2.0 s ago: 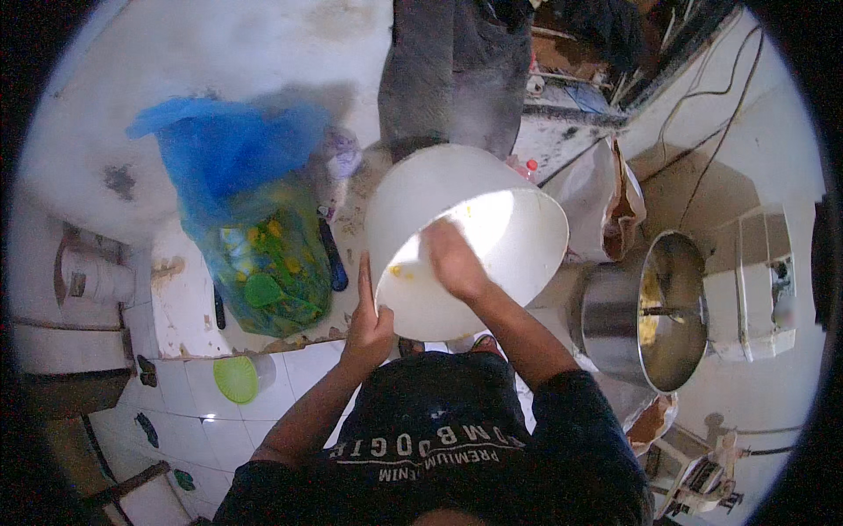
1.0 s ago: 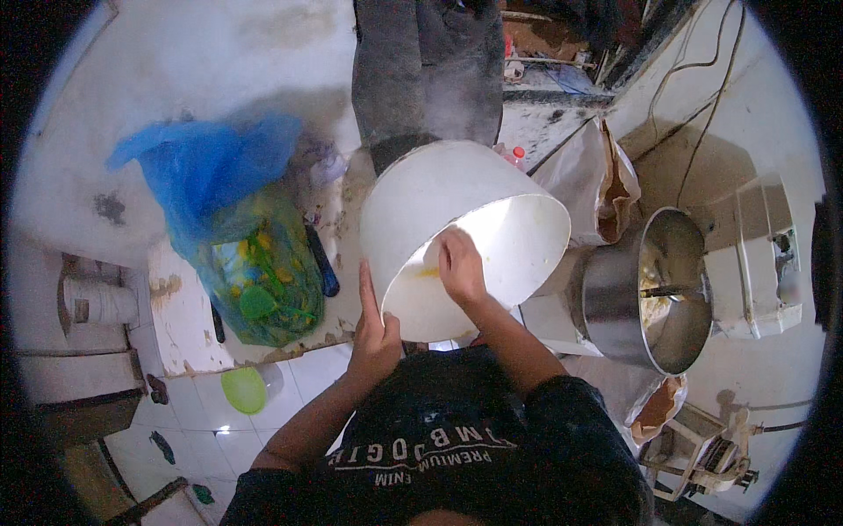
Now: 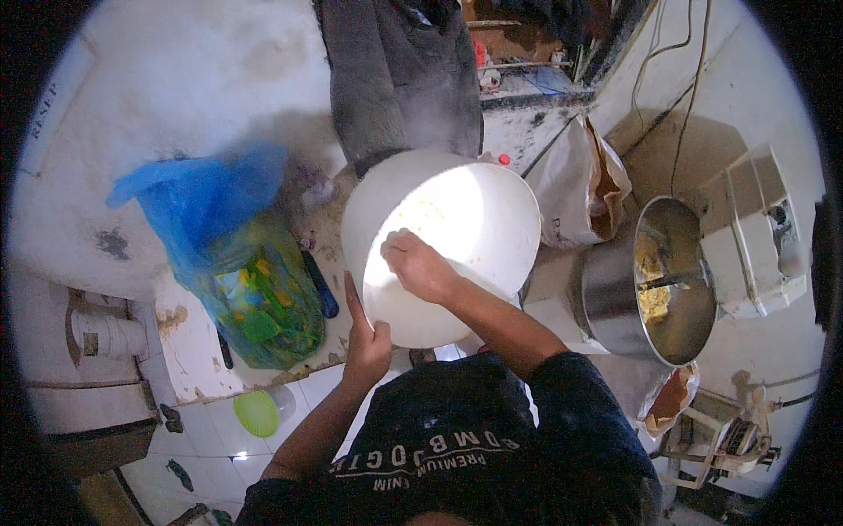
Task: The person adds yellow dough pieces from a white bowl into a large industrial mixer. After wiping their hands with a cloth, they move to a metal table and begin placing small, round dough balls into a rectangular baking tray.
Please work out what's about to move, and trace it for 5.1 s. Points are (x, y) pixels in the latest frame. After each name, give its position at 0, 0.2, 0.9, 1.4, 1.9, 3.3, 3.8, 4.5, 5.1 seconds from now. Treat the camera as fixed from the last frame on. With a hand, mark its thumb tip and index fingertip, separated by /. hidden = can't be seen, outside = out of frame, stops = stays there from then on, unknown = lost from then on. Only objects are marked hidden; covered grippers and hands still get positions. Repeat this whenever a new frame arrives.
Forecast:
white plastic bowl: (441, 247) (444, 248) (459, 249) (522, 244) (421, 270) (374, 224) stops
left hand: (379, 323)/(345, 273) (384, 327)/(352, 273) (402, 338)/(371, 289) (451, 321)/(427, 267) (387, 342)/(388, 325) (499, 273)/(491, 268) (496, 273)/(487, 265) (576, 221)/(573, 225) (675, 303)/(673, 292)
right hand: (398, 248)/(395, 242) (393, 256)/(388, 246) (402, 287)/(407, 278) (479, 249)/(465, 234) (704, 307)/(702, 298) (625, 310)/(628, 298) (619, 304)/(618, 303) (670, 281)/(652, 275) (692, 312)/(672, 295)

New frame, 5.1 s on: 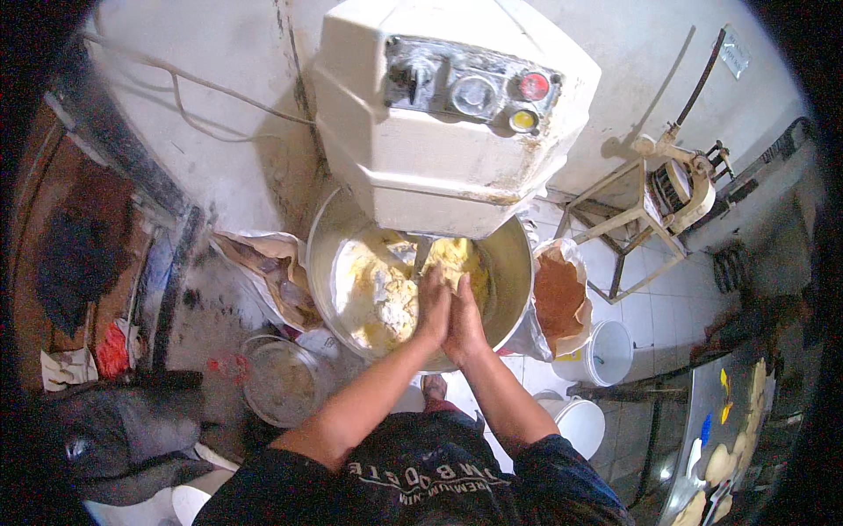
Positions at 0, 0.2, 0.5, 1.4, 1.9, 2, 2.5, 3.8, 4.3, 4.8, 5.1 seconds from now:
dark wiping cloth: (74, 263) (74, 263) (74, 263) (74, 263) (74, 263) (74, 263) (78, 252) outside (342, 502) (449, 423) (413, 463)
left hand: (446, 285)/(439, 265) (416, 274)/(430, 279) (382, 271)/(423, 271) (421, 290)/(437, 290) (251, 470)/(249, 443) (251, 510)/(249, 488) outside/(310, 525) outside/(297, 522) outside (456, 499)/(443, 475) (425, 517)/(371, 500)
right hand: (469, 279)/(435, 281) (489, 265)/(466, 261) (447, 309)/(449, 302) (448, 323)/(433, 306) (284, 367)/(266, 350) (237, 359)/(232, 348) (87, 239)/(88, 199) outside/(243, 521) outside (433, 432)/(413, 425) (387, 467)/(355, 459)

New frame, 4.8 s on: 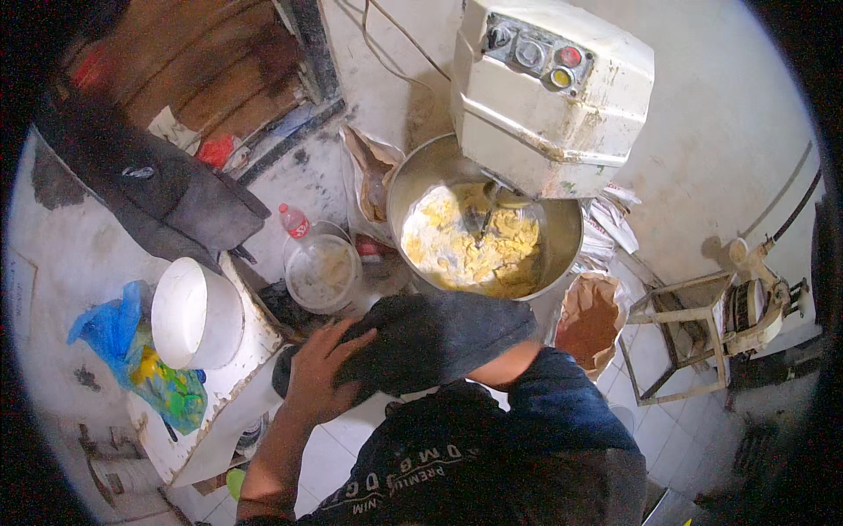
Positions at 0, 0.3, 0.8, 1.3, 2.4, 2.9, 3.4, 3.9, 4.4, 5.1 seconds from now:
dark wiping cloth: (415, 342) (355, 334) (248, 319) (264, 303) (206, 378) (230, 264) (235, 304) (306, 296) (336, 342) (322, 332)
left hand: (361, 382)/(366, 334) (320, 354)/(298, 314) (207, 270)/(216, 246) (294, 286)/(292, 256) (119, 267)/(125, 197) (262, 275)/(210, 253) (206, 241)/(208, 222) (307, 295)/(279, 268) (314, 296)/(304, 276) (292, 306)/(289, 292)
right hand: (400, 352)/(389, 338) (334, 313)/(319, 297) (256, 352)/(237, 305) (276, 239)/(270, 231) (251, 307)/(246, 301) (282, 233)/(250, 232) (336, 250)/(266, 266) (273, 189)/(278, 163) (338, 315)/(332, 306) (321, 350)/(298, 340)

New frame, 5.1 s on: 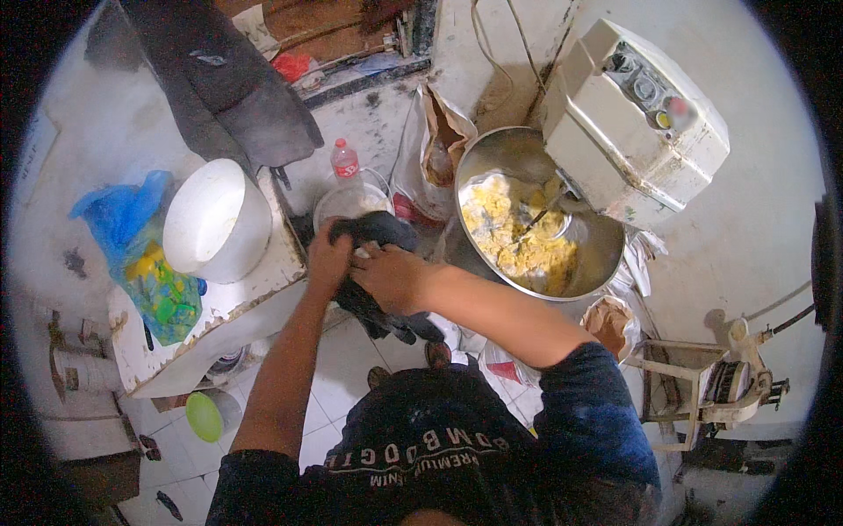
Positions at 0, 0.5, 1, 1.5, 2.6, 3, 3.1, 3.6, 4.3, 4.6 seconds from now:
dark wiping cloth: (379, 270) (285, 207) (381, 271) (356, 60) (332, 15) hidden hidden hidden hidden hidden
left hand: (349, 235)/(348, 220) (217, 171)/(253, 144) (351, 281)/(330, 213) (348, 46)/(323, 25) (291, 350)/(301, 356) (329, 436)/(347, 435) (358, 461)/(376, 464) (273, 481)/(272, 476) outside outside
right hand: (373, 288)/(350, 270) (327, 296)/(328, 245) (365, 232)/(327, 198) (358, 79)/(391, 34) outside unknown

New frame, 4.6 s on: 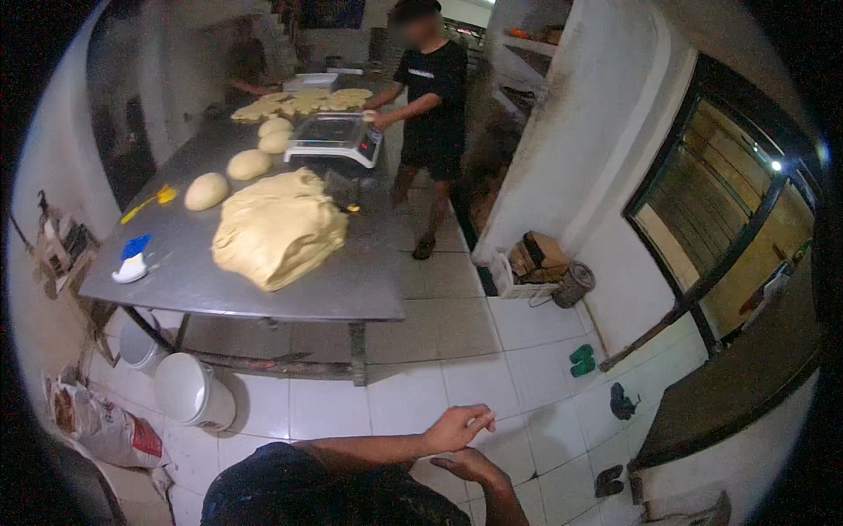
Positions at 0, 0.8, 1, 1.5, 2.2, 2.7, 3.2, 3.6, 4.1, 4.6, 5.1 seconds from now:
left hand: (493, 420)/(490, 424) (532, 233)/(525, 237) (516, 196)/(509, 196) (481, 161)/(473, 162) (424, 137)/(419, 140) (371, 104)/(366, 102) (355, 101)/(347, 97) (350, 101)/(343, 99) (358, 87)/(354, 87) (355, 93)/(351, 96) (353, 90)/(348, 92)
right hand: (437, 461)/(441, 446) (538, 236)/(527, 238) (517, 200)/(505, 200) (491, 175)/(483, 177) (453, 154)/(450, 156) (438, 139)/(437, 141) (395, 97)/(393, 97) (368, 89)/(364, 90) (353, 88)/(349, 88) (344, 96)/(340, 95) (342, 92)/(342, 91)

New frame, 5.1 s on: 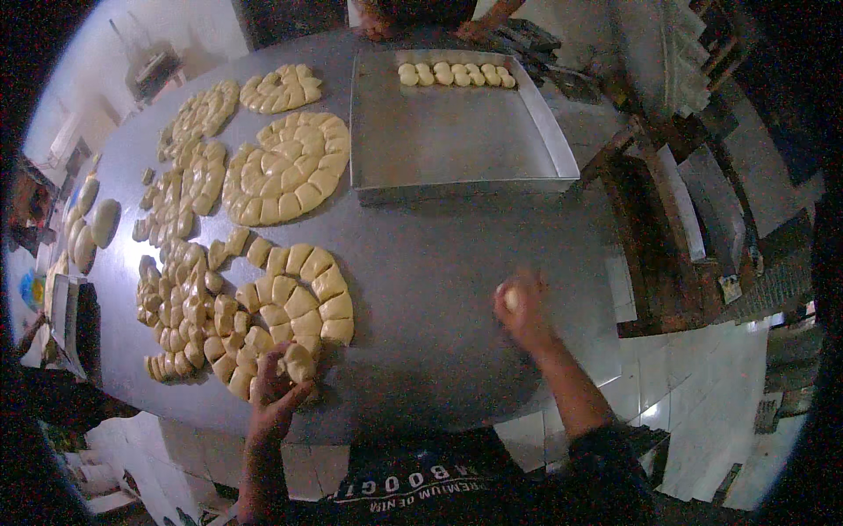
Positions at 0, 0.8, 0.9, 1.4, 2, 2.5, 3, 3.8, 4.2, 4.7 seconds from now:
small dough piece: (512, 300) (418, 157) (372, 173) hidden hidden hidden hidden hidden hidden hidden
small dough piece: (299, 363) (311, 379) (318, 369) (486, 359) (505, 322) (518, 294) (392, 185) stops
small dough piece: (337, 331) (337, 331) (337, 331) (337, 331) (355, 341) (361, 367) (339, 343) (494, 323) (524, 271) (456, 160)
small dough piece: (336, 308) (336, 308) (336, 308) (336, 308) (336, 308) (336, 308) (336, 308) (339, 313) (344, 351) (338, 340)
left hand: (313, 382)/(296, 352) (324, 372)/(309, 361) (318, 373)/(314, 364) (387, 386)/(385, 355) (370, 372)/(377, 343) (351, 354)/(353, 345) (332, 345)/(332, 330) (357, 343)/(360, 324) (372, 351)/(357, 343) (359, 343)/(343, 335)
right hand: (496, 296)/(505, 290) (417, 153)/(419, 136) (369, 162)/(372, 151) (481, 358)/(467, 335) (474, 271)/(486, 265) (518, 299)/(517, 286) (386, 170)/(388, 158) (481, 329)/(489, 317) (508, 279)/(516, 271) (453, 158)/(456, 136)

